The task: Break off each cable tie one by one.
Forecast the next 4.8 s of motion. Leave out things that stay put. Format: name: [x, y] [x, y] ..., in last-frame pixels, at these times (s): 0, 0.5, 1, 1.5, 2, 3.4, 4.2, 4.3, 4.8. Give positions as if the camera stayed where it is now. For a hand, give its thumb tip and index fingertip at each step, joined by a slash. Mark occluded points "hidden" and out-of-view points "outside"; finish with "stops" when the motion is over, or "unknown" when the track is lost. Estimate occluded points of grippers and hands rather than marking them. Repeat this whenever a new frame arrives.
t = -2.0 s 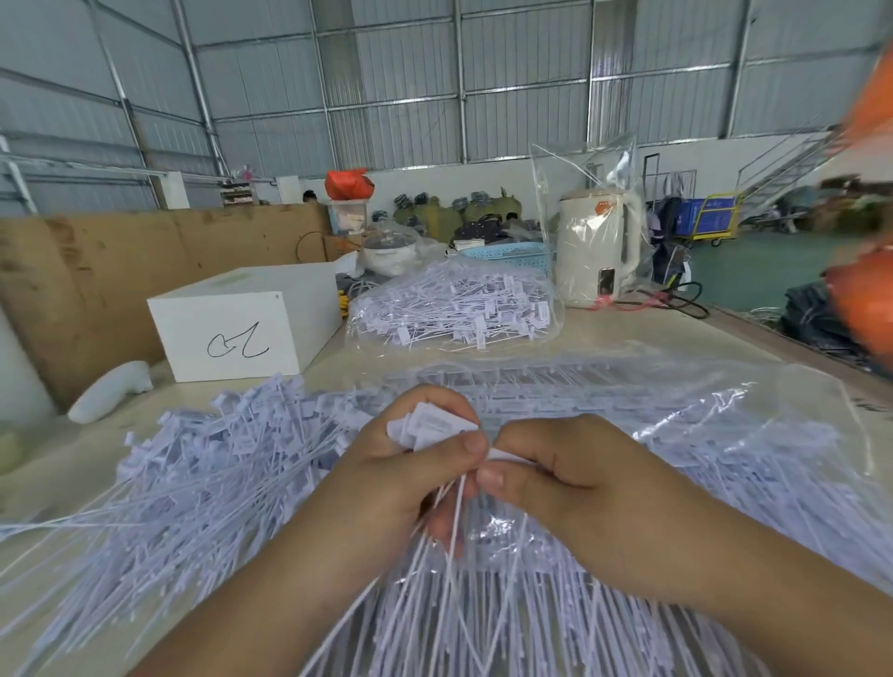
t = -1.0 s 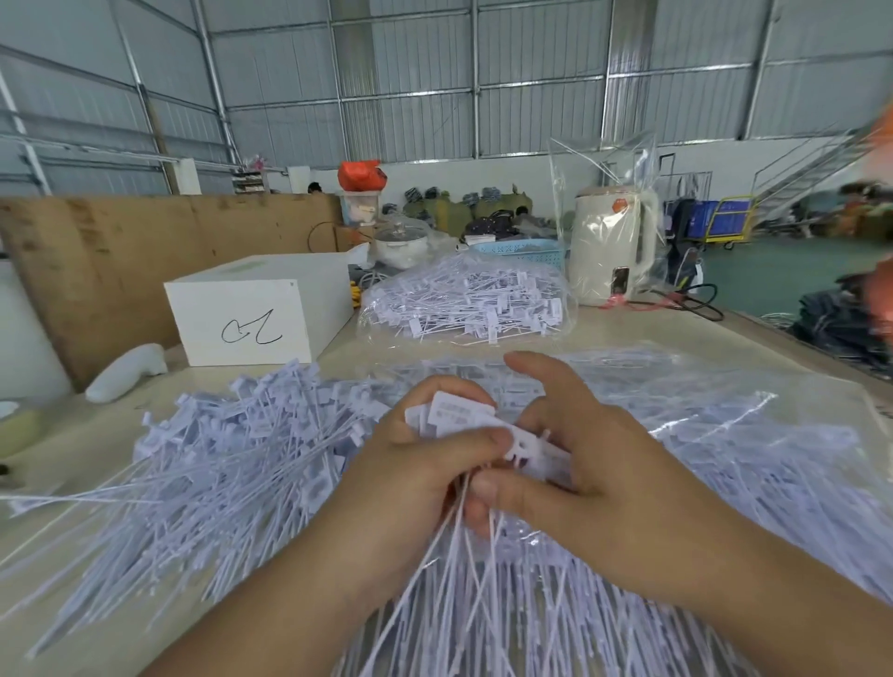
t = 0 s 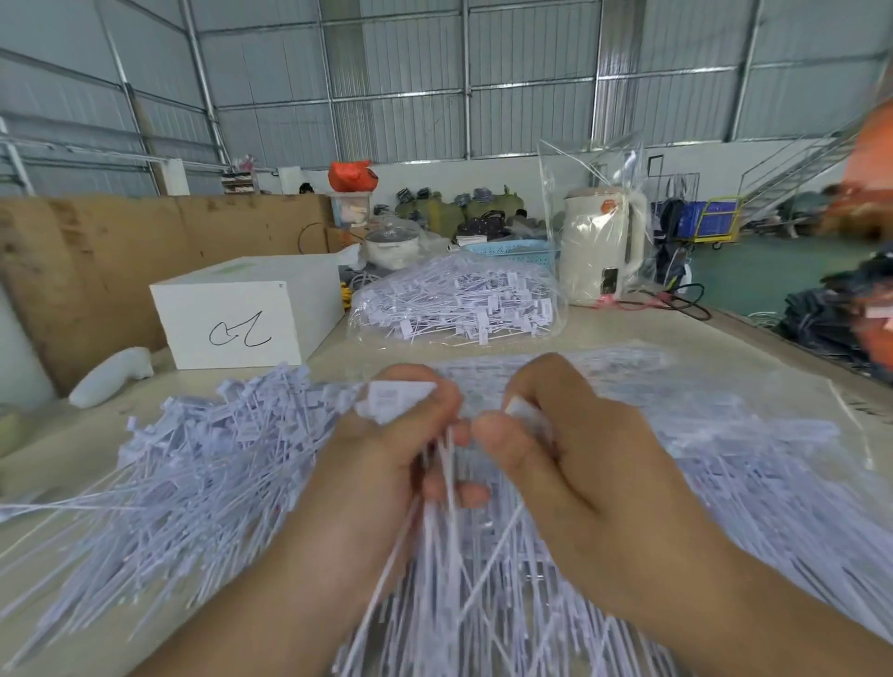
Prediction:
bunch of separated white cable ties: [405, 410] [454, 429] [455, 440] [433, 417] [417, 404] [418, 408] [396, 391] [401, 392] [391, 388]
row of joined white cable ties: [527, 416] [502, 479] [512, 505] [510, 468] [495, 437] [507, 435] [480, 438] [478, 445] [517, 405]
left hand: [485, 405]/[460, 401] [514, 442]/[510, 420] [524, 490]/[515, 432] [500, 452]/[480, 401] [500, 407]/[460, 384] [491, 435]/[478, 387] [476, 407]/[471, 384] [484, 417]/[474, 387] [473, 383]/[457, 390]
right hand: [467, 417]/[509, 432] [435, 531]/[476, 334] [428, 542]/[465, 342] [470, 487]/[499, 497] [458, 434]/[479, 488] [472, 445]/[490, 490] [463, 424]/[500, 478] [459, 442]/[511, 483] [506, 406]/[513, 452]

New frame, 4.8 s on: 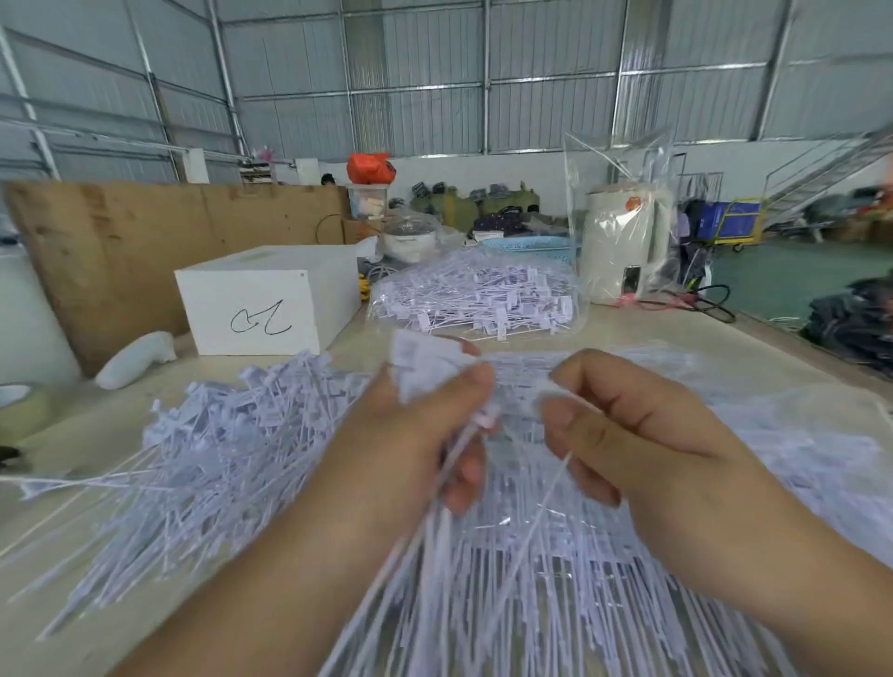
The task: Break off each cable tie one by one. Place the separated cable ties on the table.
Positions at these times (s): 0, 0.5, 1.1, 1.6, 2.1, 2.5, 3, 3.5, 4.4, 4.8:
bunch of separated white cable ties: [435, 377] [494, 404] [412, 363] [317, 300] [330, 390] [342, 398] [323, 384] stops
row of joined white cable ties: [558, 399] [547, 381] hidden hidden hidden hidden hidden hidden hidden hidden
row of joined white cable ties: hidden hidden hidden hidden hidden hidden hidden hidden [498, 409] [490, 469]
clear plastic bag of cable tie rows: [719, 413] [719, 413] [719, 413] [719, 413] [719, 413] [635, 404] [655, 414] [655, 414] [655, 414] [655, 399]
left hand: [511, 376]/[492, 382] [576, 484]/[590, 442] [502, 369]/[466, 341] [363, 341]/[369, 347] [312, 406]/[288, 403] [348, 427]/[320, 360] [379, 398]/[403, 390] [511, 454]/[506, 421] [422, 408]/[452, 380] [463, 391]/[471, 410]
right hand: [548, 400]/[552, 448] [524, 389]/[542, 402] [431, 513]/[417, 535] [433, 527]/[437, 498] [483, 515]/[510, 529] [530, 435]/[548, 451] [482, 501]/[486, 482] [486, 483]/[479, 427] [525, 425]/[528, 413] [493, 478]/[466, 453]

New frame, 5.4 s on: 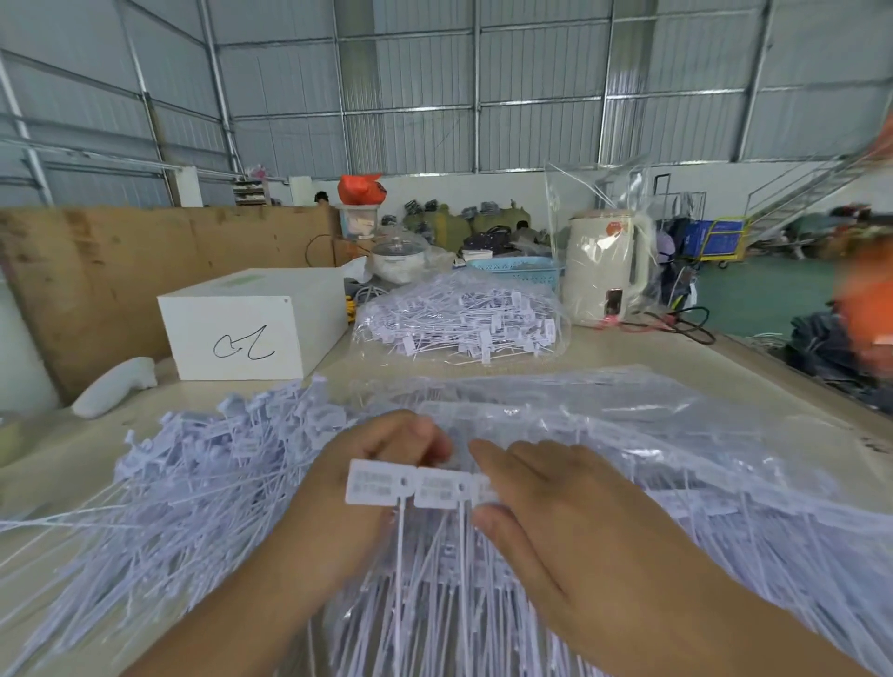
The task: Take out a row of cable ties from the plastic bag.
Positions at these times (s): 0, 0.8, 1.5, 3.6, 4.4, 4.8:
row of joined white cable ties: [446, 489] [463, 535] [513, 523] hidden hidden [469, 547]
row of joined white cable ties: hidden hidden [516, 432] hidden [467, 370] [487, 314]
clear plastic bag of cable tie rows: [628, 433] [618, 434] [651, 435] hidden [493, 450] [493, 450]
left hand: [434, 432]/[450, 464] [410, 404]/[437, 470] [490, 516]/[478, 501] unknown
right hand: [466, 509]/[441, 422] [500, 500]/[497, 438] [534, 465]/[505, 415] unknown

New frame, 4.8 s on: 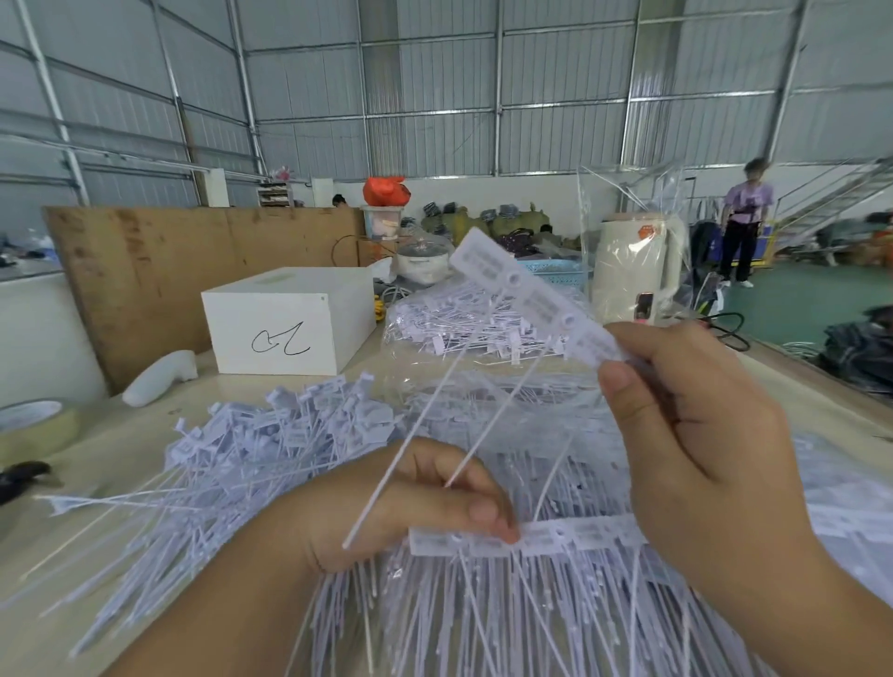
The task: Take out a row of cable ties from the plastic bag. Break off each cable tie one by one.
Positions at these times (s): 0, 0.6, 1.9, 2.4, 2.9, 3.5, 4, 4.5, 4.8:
row of joined white cable ties: [537, 537] [545, 564] [519, 541] stops
row of joined white cable ties: [551, 310] [520, 341] [533, 480] [540, 487] [557, 438] [576, 513] [547, 488] [581, 434] [563, 491]
bunch of separated white cable ties: hidden hidden hidden hidden [421, 448] [498, 482] [489, 487] [429, 443] [502, 501]
left hand: [507, 521]/[519, 521] [543, 527]/[552, 550] [528, 451]/[524, 468] [526, 461]/[543, 476] [428, 396]/[448, 385] [575, 482]/[579, 453] [515, 430]/[538, 471] [442, 398]/[461, 412] [550, 426]/[565, 478]
right hand: [610, 366]/[584, 340] [581, 383]/[558, 359] [543, 495]/[575, 506] [531, 493]/[504, 507] [562, 460]/[556, 475] [516, 518]/[527, 467] [532, 495]/[535, 516] [585, 440]/[567, 435] [520, 504]/[531, 429]

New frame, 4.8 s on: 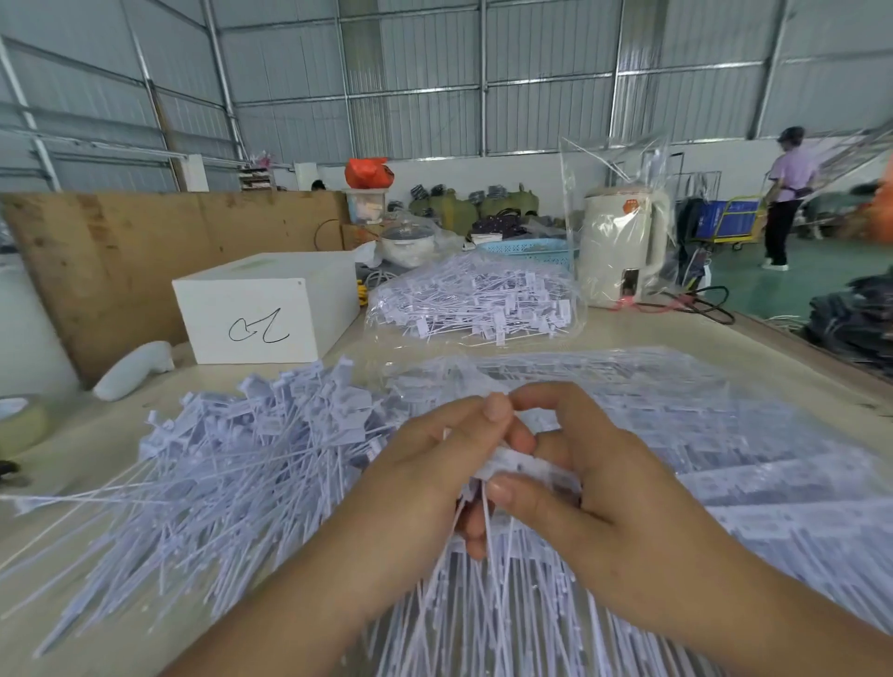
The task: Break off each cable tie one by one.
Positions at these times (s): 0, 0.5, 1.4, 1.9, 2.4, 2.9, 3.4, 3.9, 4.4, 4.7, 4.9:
row of joined white cable ties: [530, 469] [533, 467] [544, 448] [553, 482] [533, 467] [595, 411] [524, 456] [541, 467] [556, 418] [540, 447] [555, 475]
bunch of separated white cable ties: [467, 482] [443, 438] [441, 437] [470, 451] [432, 434] [442, 435] [458, 444] [441, 429] [436, 407] [425, 411] [460, 437]
left hand: [515, 402]/[533, 456] [505, 434]/[507, 459] [466, 410]/[462, 422] [552, 467]/[538, 473] [497, 444]/[514, 448] [474, 404]/[476, 408] [522, 402]/[532, 427] [512, 442]/[515, 441] [512, 410]/[525, 401] [524, 435]/[512, 410] [558, 462]/[554, 442]
right hand: [487, 484]/[497, 406] [498, 482]/[488, 454] [505, 445]/[548, 454] [483, 526]/[482, 418] [506, 484]/[526, 490] [541, 406]/[584, 428] [501, 484]/[501, 365] [515, 481]/[531, 497] [535, 425]/[547, 445] [505, 479]/[498, 375] [502, 499]/[494, 369]

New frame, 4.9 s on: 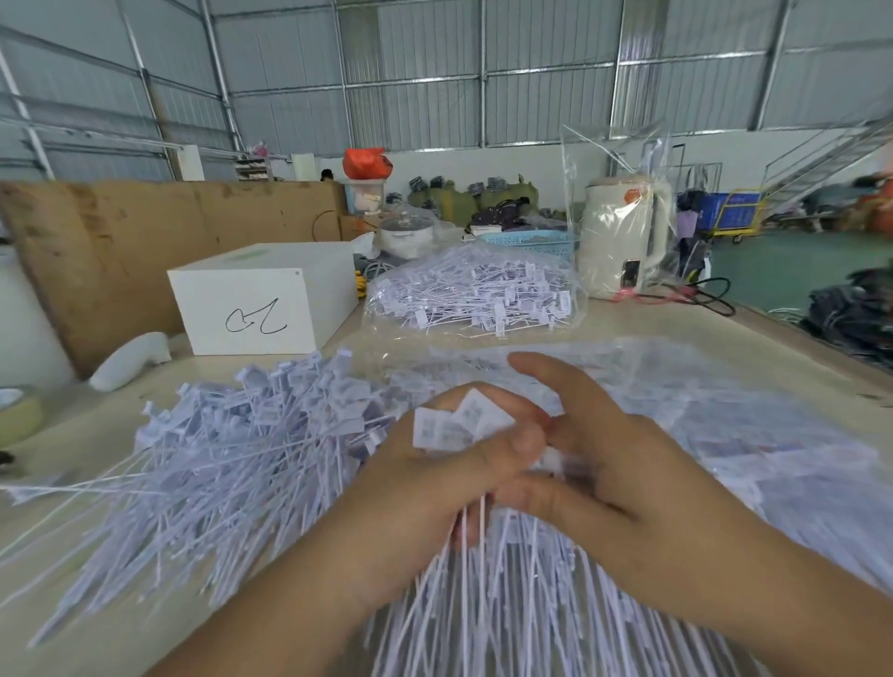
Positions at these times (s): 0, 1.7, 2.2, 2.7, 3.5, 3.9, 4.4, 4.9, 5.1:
row of joined white cable ties: [558, 462] [533, 422] [537, 447] [554, 475] [573, 395] [548, 468] [538, 472] [518, 441] [526, 421]
bunch of separated white cable ties: [460, 424] [447, 406] [458, 418] [470, 430] [420, 387] [437, 402] [455, 419] [431, 396] [427, 384]
left hand: [561, 449]/[557, 429] [523, 427]/[528, 410] unknown
right hand: [504, 487]/[495, 355] [502, 448]/[517, 371] [493, 475]/[480, 388] [485, 498]/[479, 369] [550, 400]/[531, 387] [497, 490]/[495, 349] [469, 480]/[487, 337] [528, 435]/[579, 468] [536, 431]/[553, 467]

